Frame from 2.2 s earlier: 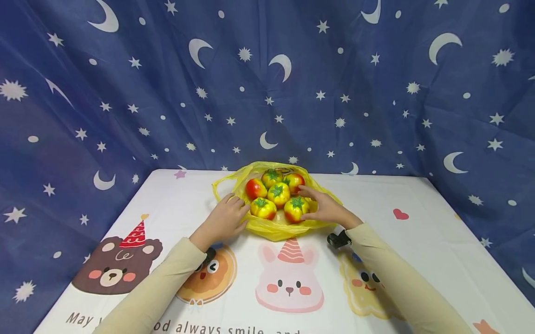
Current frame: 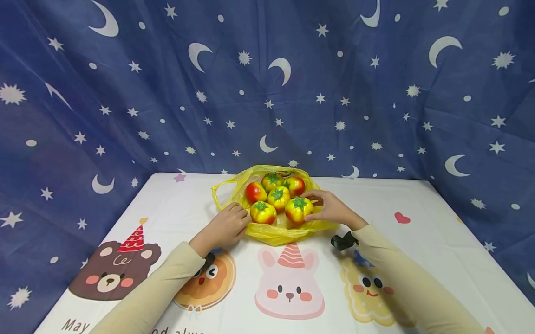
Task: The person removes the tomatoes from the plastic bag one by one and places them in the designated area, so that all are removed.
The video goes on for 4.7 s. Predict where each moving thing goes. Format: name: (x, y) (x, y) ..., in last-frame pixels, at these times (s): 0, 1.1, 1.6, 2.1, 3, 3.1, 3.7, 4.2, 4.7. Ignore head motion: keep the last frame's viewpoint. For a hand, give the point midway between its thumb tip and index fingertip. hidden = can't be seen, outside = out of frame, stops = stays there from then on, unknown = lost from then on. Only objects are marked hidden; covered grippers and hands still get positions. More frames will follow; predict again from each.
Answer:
yellow-red tomato: (298, 210) (332, 182) (350, 178) (350, 181) (349, 189) stops
right hand: (301, 208) (335, 181) (353, 177) (352, 180) (352, 187) (352, 187) (353, 188) (360, 178) (336, 177)

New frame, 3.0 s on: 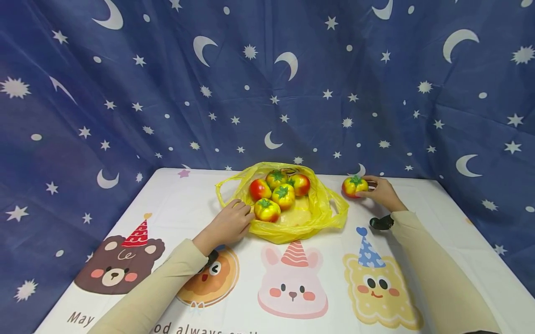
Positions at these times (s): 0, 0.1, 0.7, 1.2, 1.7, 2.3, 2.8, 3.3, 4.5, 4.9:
right hand: (358, 186) (358, 186) (359, 187) (367, 176) (342, 175) (302, 181) (291, 186) (292, 190) (294, 197) (293, 197)

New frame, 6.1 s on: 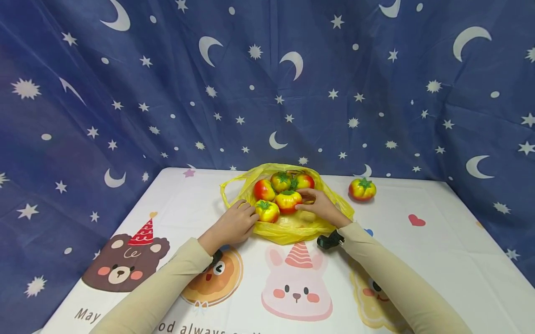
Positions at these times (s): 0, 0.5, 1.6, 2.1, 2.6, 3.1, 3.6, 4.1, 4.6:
yellow-red tomato: (288, 201) (290, 202) (301, 199) (319, 189) (352, 172) (379, 165) (393, 173) (393, 186) (391, 191)
right hand: (295, 199) (296, 201) (306, 197) (324, 188) (357, 171) (385, 165) (399, 173) (399, 185) (397, 190)

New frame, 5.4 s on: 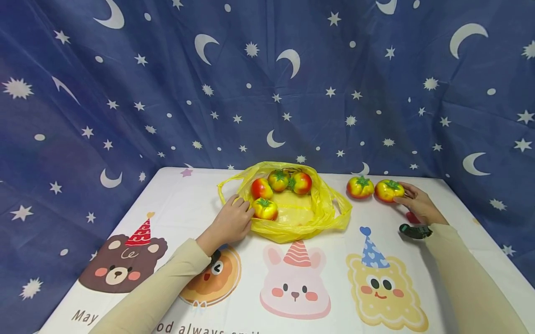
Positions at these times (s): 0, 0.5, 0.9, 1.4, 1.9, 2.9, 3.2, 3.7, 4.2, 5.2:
right hand: (393, 190) (395, 190) (405, 179) (406, 154) (356, 150) (298, 178) (297, 180) (298, 180) (302, 180) (303, 184)

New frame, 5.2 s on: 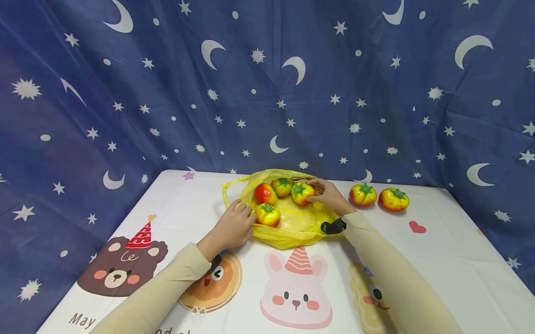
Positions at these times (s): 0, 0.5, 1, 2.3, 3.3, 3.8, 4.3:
yellow-red tomato: (303, 193) (303, 194) (303, 195) (337, 207) (422, 204) (435, 211) (433, 215)
right hand: (306, 190) (302, 193) (305, 193) (340, 205) (427, 205) (438, 209) (438, 211)

